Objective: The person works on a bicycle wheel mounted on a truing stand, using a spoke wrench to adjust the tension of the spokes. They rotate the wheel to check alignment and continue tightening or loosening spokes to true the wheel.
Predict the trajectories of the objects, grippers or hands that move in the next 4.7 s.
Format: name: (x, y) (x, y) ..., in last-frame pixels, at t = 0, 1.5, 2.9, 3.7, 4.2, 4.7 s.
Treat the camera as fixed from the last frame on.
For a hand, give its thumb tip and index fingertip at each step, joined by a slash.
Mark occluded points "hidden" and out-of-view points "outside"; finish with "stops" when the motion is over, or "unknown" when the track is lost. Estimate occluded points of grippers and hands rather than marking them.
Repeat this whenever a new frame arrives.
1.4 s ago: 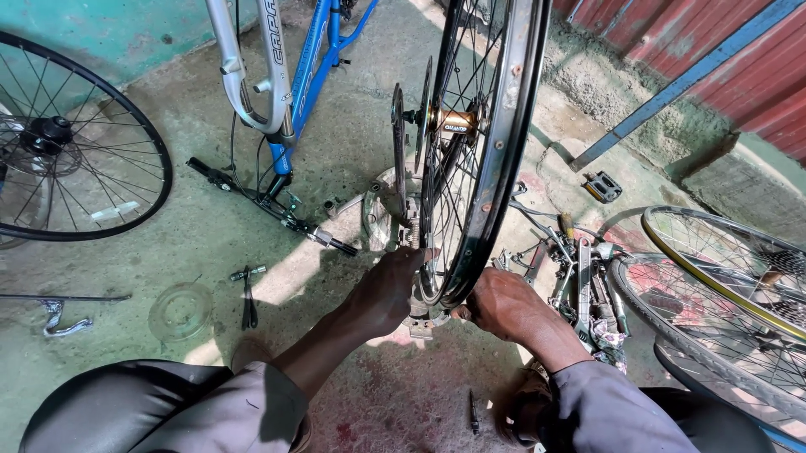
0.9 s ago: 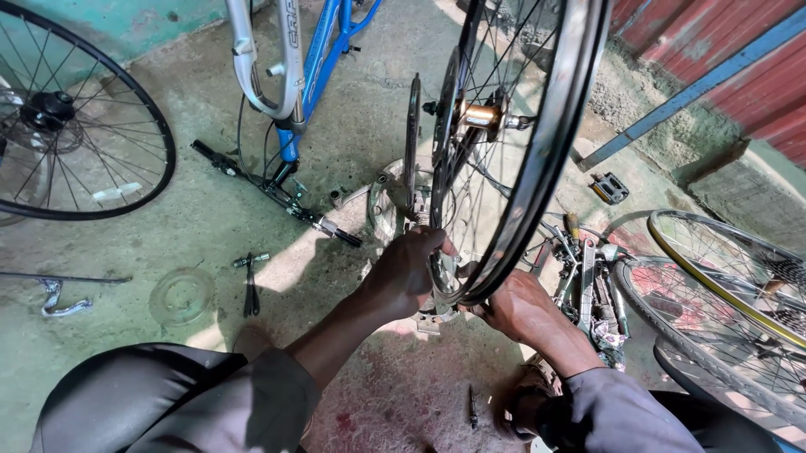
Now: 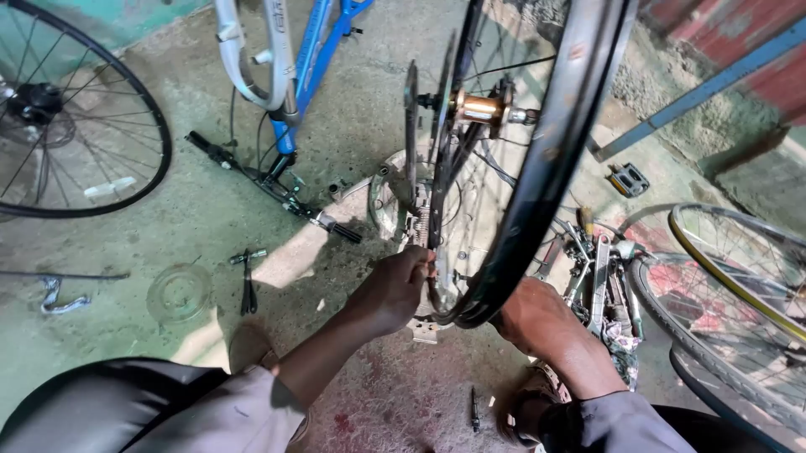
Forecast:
black bicycle wheel with gold hub: (506, 123) (421, 130) (521, 132) (511, 121) stops
left hand: (420, 272)/(434, 267) (426, 251)/(439, 251) (411, 243)/(425, 246) (432, 243)/(444, 241) (430, 210)/(451, 219) (391, 163)/(424, 174)
right hand: (496, 318)/(498, 309) (509, 295)/(508, 305) (481, 318)/(483, 296) (459, 326)/(468, 308) (485, 312)/(498, 283) (478, 316)/(491, 291)

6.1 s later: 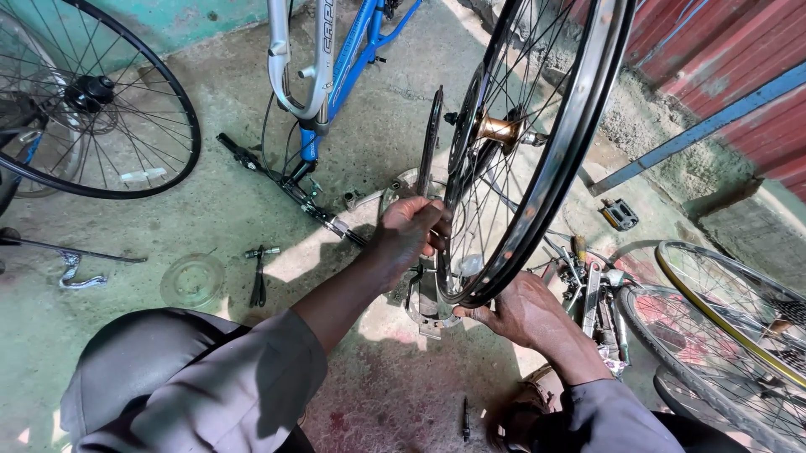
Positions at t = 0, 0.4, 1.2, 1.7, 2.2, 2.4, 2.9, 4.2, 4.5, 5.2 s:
left hand: (440, 206)/(450, 219) (441, 221)/(449, 223) (453, 209)/(460, 211) (461, 194)/(473, 228) (405, 171)/(431, 193) (416, 183)/(436, 204) (427, 193)/(445, 212) (465, 227)/(465, 246) (472, 231)/(466, 246) (431, 162)/(458, 197)
right hand: (464, 313)/(476, 297) (457, 315)/(469, 293) (458, 315)/(477, 304) (462, 318)/(484, 299) (458, 317)/(478, 301) (461, 311)/(480, 301) (473, 309)/(482, 295) (466, 309)/(481, 303) (472, 307)/(479, 300) (487, 307)/(494, 290)

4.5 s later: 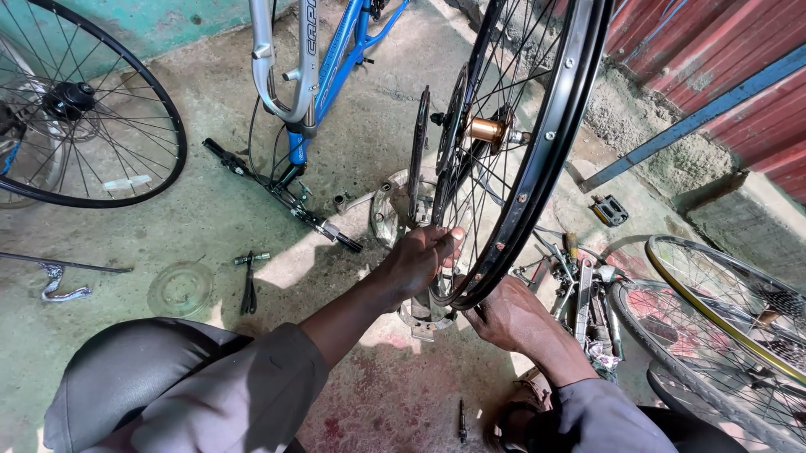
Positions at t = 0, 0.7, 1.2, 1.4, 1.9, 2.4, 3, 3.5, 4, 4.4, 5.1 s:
left hand: (460, 230)/(455, 246) (416, 163)/(444, 197) (417, 196)/(434, 217) (419, 200)/(436, 220) (424, 206)/(439, 226) (439, 228)/(444, 234) (400, 171)/(419, 179) (418, 198)/(429, 212) (420, 205)/(434, 218) (424, 212)/(437, 224) (428, 218)/(437, 225)
right hand: (462, 307)/(469, 299) (477, 307)/(484, 290) (465, 312)/(479, 301) (462, 313)/(476, 302) (452, 313)/(470, 305) stops

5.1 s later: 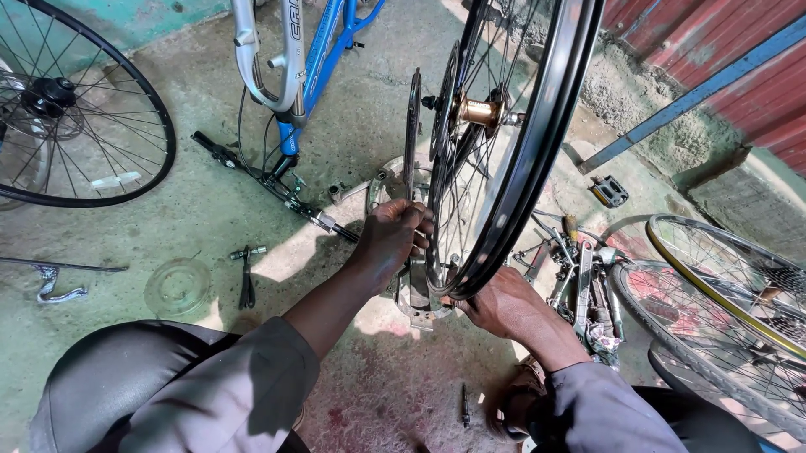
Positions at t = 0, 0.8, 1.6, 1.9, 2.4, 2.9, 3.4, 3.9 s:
black bicycle wheel with gold hub: (500, 125) (504, 137) (517, 148) stops
small metal spoke wrench: hidden hidden (450, 246) (449, 246) (451, 245) (501, 266) (499, 261) (491, 247)
left hand: (419, 208)/(429, 215) (438, 236)/(447, 237) (435, 242)/(435, 251) (435, 246)/(434, 253) (435, 246)/(433, 253) (424, 224)/(425, 229) (426, 228)/(425, 231) (431, 234)/(430, 235)
right hand: (450, 301)/(462, 291) (485, 273)/(474, 260) (447, 244)/(454, 257) (452, 234)/(456, 254) (452, 236)/(459, 255) (503, 221)/(502, 257) (491, 205)/(487, 231) (482, 213)/(479, 238)

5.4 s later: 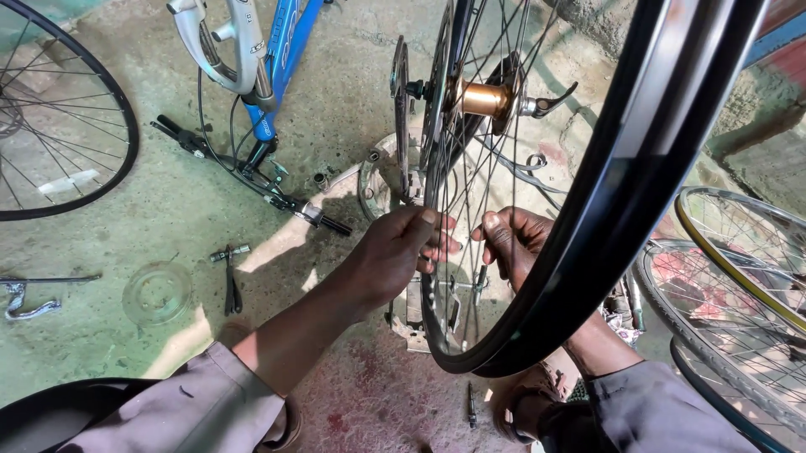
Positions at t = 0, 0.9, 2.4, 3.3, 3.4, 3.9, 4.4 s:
black bicycle wheel with gold hub: (535, 133) (533, 133) (529, 127) (527, 124) (523, 124) (510, 118) (520, 121)
small metal spoke wrench: (486, 233) (487, 234) (483, 229) (499, 255) (495, 254) (477, 250) (462, 247)
left hand: (427, 212)/(446, 226) (408, 183)/(423, 201) (433, 204)/(432, 211) (429, 242)/(439, 257) (431, 246)/(436, 263) (426, 290)/(428, 305) (436, 299)/(430, 311)
right hand: (490, 215)/(483, 242) (489, 214)/(483, 240) (482, 210)/(474, 238) (502, 231)/(497, 261) (500, 239)/(499, 263) (464, 265)/(463, 272) (461, 229)/(464, 242)

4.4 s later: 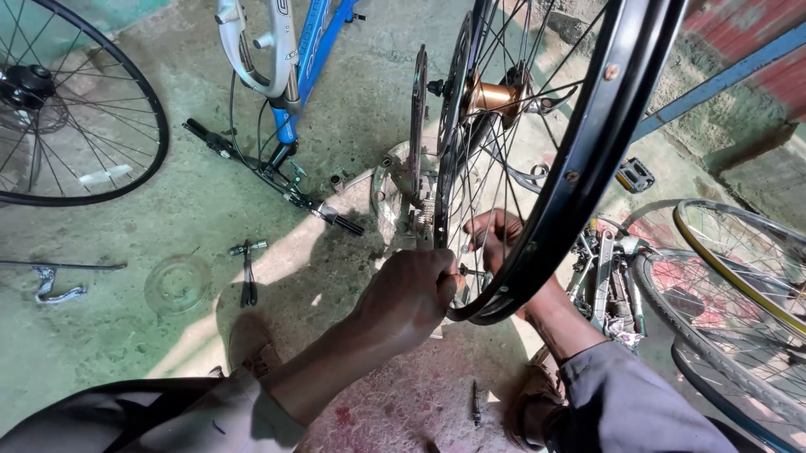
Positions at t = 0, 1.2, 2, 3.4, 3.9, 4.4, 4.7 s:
black bicycle wheel with gold hub: (526, 121) (530, 120) (529, 129) (526, 129) (516, 136) (537, 130) (545, 125)
small metal spoke wrench: (471, 239) (458, 255) hidden (478, 250) (483, 244) (487, 238) (490, 234)
left hand: (447, 281)/(442, 293) (435, 248)/(444, 259) (413, 218)/(433, 222) (436, 232)/(436, 235) (439, 229)/(435, 228) (460, 224)/(459, 219) (469, 229)/(469, 243)
right hand: (470, 223)/(473, 234) (468, 245)/(469, 264) (487, 265)/(476, 281) (475, 235)/(473, 238) (492, 233)/(491, 233) (502, 222)/(494, 220) (491, 227)/(484, 225)

